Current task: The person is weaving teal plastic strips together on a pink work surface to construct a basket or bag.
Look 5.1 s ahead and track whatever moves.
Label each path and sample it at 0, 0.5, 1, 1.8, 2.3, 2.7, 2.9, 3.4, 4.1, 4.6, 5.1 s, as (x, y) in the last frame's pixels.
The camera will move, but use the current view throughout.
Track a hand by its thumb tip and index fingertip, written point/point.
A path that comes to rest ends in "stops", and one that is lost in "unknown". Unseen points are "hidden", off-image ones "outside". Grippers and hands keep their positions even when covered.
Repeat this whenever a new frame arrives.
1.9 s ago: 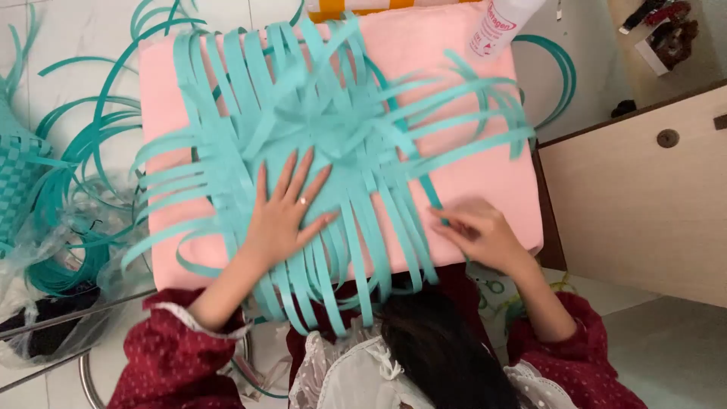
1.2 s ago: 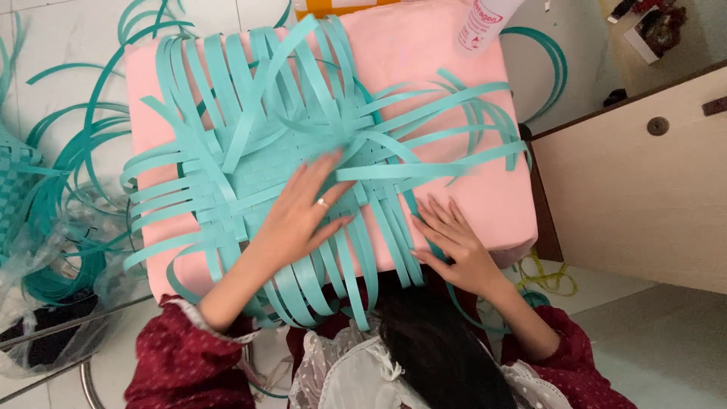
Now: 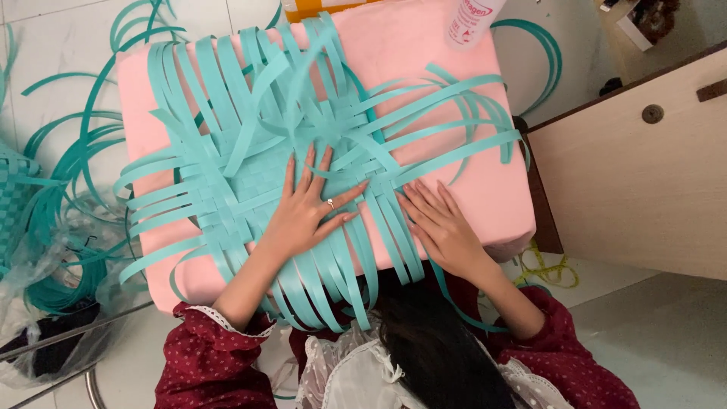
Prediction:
left hand: (356, 213)/(370, 186) (353, 213)/(366, 182) (354, 213)/(365, 181) (159, 140)/(151, 136) (156, 144)/(162, 154) (186, 106)/(178, 88) (200, 102)/(196, 80) (186, 101)/(199, 108) (202, 98)/(193, 119) (200, 97)/(186, 73) (217, 104)/(212, 99)
right hand: (408, 224)/(395, 198) (417, 349)/(401, 329) (424, 311)/(411, 327) (350, 72)/(347, 76) (347, 75)/(351, 81) (347, 73)/(370, 82) (350, 73)/(374, 82) (350, 76)/(371, 89) (345, 76)/(361, 87) (345, 79)/(351, 91) (366, 94)/(368, 89)

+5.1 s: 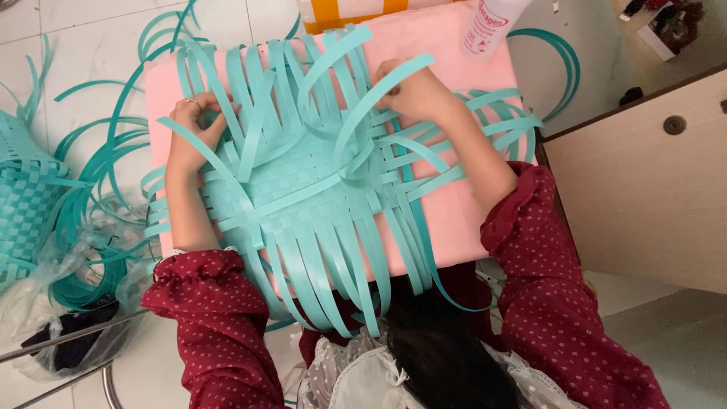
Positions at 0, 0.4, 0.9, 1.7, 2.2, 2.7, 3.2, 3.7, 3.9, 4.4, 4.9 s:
long dark teal plastic strip: (416, 204) (416, 204) (415, 206) (419, 203) (437, 203) (455, 186) (460, 186) (454, 186) (455, 185) (456, 185) (455, 177)
left hand: (235, 111)/(230, 106) (227, 98)/(203, 133) (236, 104)/(215, 138) (226, 99)/(204, 128) (193, 96)/(188, 122) (211, 99)/(213, 121) (219, 95)/(233, 110) (234, 115)/(239, 106) (235, 114)/(229, 122) (231, 115)/(234, 107) (212, 116)/(205, 128)
right hand: (378, 102)/(379, 97) (380, 99)/(374, 100) (400, 91)/(372, 95) (378, 96)/(379, 98) (381, 92)/(378, 94) (373, 100)/(372, 89) (374, 94)/(395, 97) (370, 88)/(394, 94) (369, 84)/(386, 95) (375, 83)/(384, 98) (380, 97)/(385, 111)

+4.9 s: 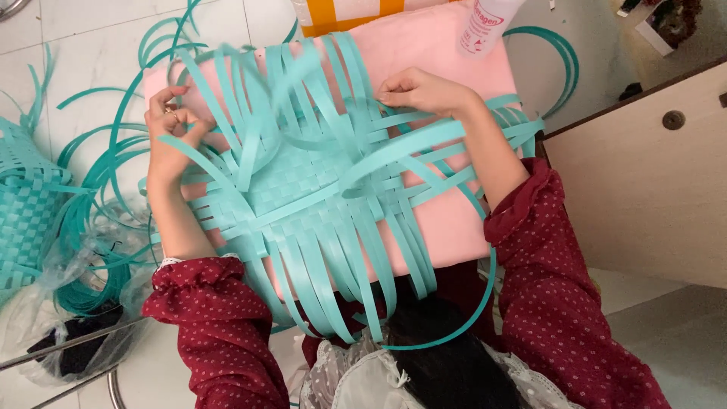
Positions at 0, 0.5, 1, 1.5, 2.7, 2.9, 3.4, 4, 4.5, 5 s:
light teal woven basket base: (298, 178) (298, 179) (299, 180) (300, 180) (302, 180) (303, 180) (317, 176) (318, 176) (321, 176) (316, 180)
long dark teal plastic strip: (454, 178) (454, 177) (457, 169) (457, 167) (393, 112) (383, 111) (395, 108) (398, 110) stops
left hand: (211, 121)/(204, 133) (207, 116)/(195, 127) (206, 118)/(192, 125) (214, 114)/(201, 123) (207, 122)/(199, 94) (194, 97)/(181, 60) (341, 144)/(353, 101) (350, 117)/(362, 75) (367, 115)/(375, 86) (370, 131)/(380, 104)
right hand: (378, 99)/(383, 113) (368, 123)/(374, 96) (375, 119)/(359, 97) (391, 111)/(364, 121) (384, 110)/(376, 113) (382, 111)/(367, 108) (386, 112)/(370, 109) (381, 107)/(385, 104) (384, 109)/(383, 107) (396, 85)/(396, 78)

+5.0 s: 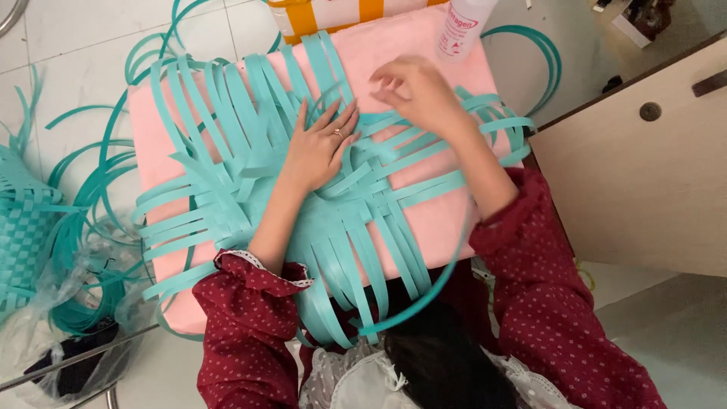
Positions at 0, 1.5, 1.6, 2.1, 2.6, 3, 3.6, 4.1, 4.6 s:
long dark teal plastic strip: (381, 117) (433, 205) (434, 204) (465, 123) (450, 162) (447, 146) (430, 142) (410, 155) (394, 170)
left hand: (350, 137)/(359, 110) (353, 133)/(364, 112) (353, 132)/(364, 114) (353, 133)/(362, 113) (352, 132)/(362, 114) (353, 132)/(362, 113) (372, 108)/(366, 107) (363, 95)/(357, 97) (365, 92)/(364, 92)
right hand: (372, 91)/(372, 85) (461, 242)/(454, 251) (458, 240)/(452, 250) (466, 176)/(470, 171) (450, 195)/(448, 208) (452, 165)/(442, 168) (443, 153)/(438, 169) (407, 160)/(411, 190) (401, 181)/(405, 207)

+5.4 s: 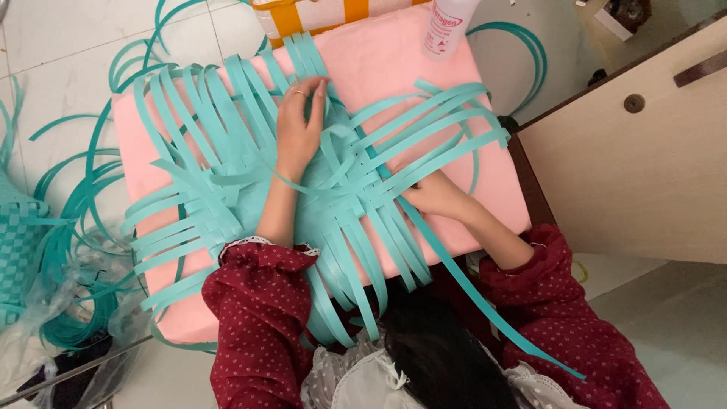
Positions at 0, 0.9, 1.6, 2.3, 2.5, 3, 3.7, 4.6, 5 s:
long dark teal plastic strip: (382, 168) (381, 172) (383, 172) (386, 175) (387, 175) (387, 175) (387, 175) (387, 175) (411, 162)
left hand: (321, 88)/(330, 81) (352, 125)/(362, 103) (371, 132)/(371, 110) (380, 155)/(378, 111) (383, 156)/(377, 115) (379, 151)/(379, 110) (305, 100)/(261, 65) (321, 148)/(314, 110) (350, 179)/(321, 109)
right hand: (389, 176)/(391, 194) (391, 183)/(392, 198) (395, 179)/(394, 188) (411, 218)/(424, 214) (440, 199)/(448, 217) (430, 319)/(398, 303) (420, 202)/(393, 190) (372, 123)/(378, 121) (386, 107)/(391, 98)

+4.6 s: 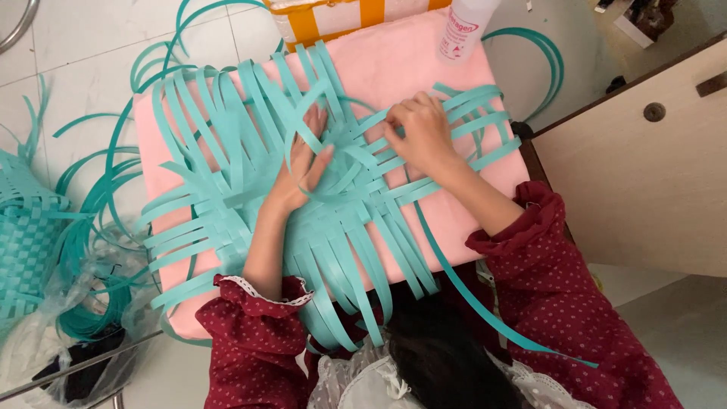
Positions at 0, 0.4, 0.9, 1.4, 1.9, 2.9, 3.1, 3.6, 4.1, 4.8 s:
long dark teal plastic strip: (416, 204) (424, 166) (475, 133) (491, 50) (603, 39) (526, 105) (526, 105) (526, 105) (526, 105) (492, 120)
left hand: (335, 150)/(328, 112) (361, 182)/(335, 112) (360, 179)/(335, 117) (361, 176)/(329, 109) (361, 178)/(328, 108) (359, 185)/(317, 110) (361, 187)/(314, 104) (360, 186)/(315, 106) (357, 187)/(311, 105) (359, 185)/(314, 111)
right hand: (385, 127)/(392, 125) (400, 111)/(405, 102) (563, 33)/(571, 18) (688, 132)/(687, 129) (469, 94)/(562, 73) (344, 157)/(345, 141) (348, 151)/(347, 142) (351, 148)/(354, 138) (397, 84)/(393, 93) (532, 40)/(652, 15)

